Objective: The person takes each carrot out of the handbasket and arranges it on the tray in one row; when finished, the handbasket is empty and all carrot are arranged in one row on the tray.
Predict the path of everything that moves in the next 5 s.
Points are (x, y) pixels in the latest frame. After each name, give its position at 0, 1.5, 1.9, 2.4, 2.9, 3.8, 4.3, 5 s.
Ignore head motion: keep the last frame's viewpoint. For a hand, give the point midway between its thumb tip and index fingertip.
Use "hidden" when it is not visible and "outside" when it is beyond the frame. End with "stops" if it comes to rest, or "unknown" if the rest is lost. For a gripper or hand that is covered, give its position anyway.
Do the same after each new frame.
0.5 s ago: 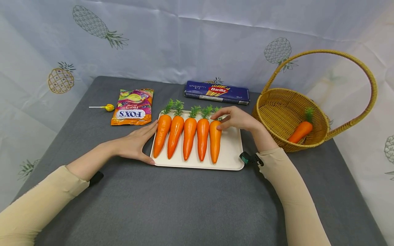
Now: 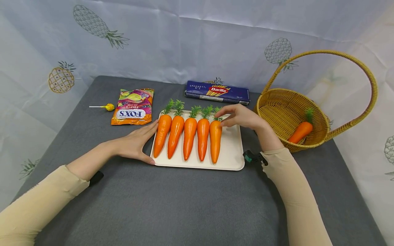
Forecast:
orange carrot with green leaves: (300, 132) (300, 132) (300, 132) (300, 132) (300, 132) (301, 131) (294, 130) (291, 129)
right hand: (219, 120) (266, 92) (283, 91) (294, 94) (301, 98) (308, 112) (297, 118) (294, 118)

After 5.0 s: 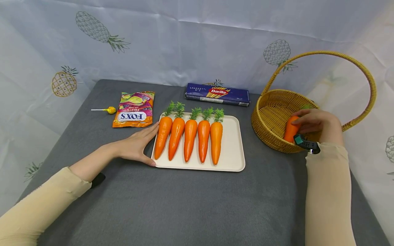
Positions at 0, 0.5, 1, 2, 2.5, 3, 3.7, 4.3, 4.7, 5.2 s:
orange carrot with green leaves: (291, 129) (291, 128) (292, 120) (286, 107) (271, 110) (255, 116) (240, 126) (232, 135) (230, 138) (229, 139)
right hand: (294, 119) (295, 117) (296, 110) (294, 93) (278, 95) (258, 100) (240, 112) (229, 122) (227, 125) (226, 127)

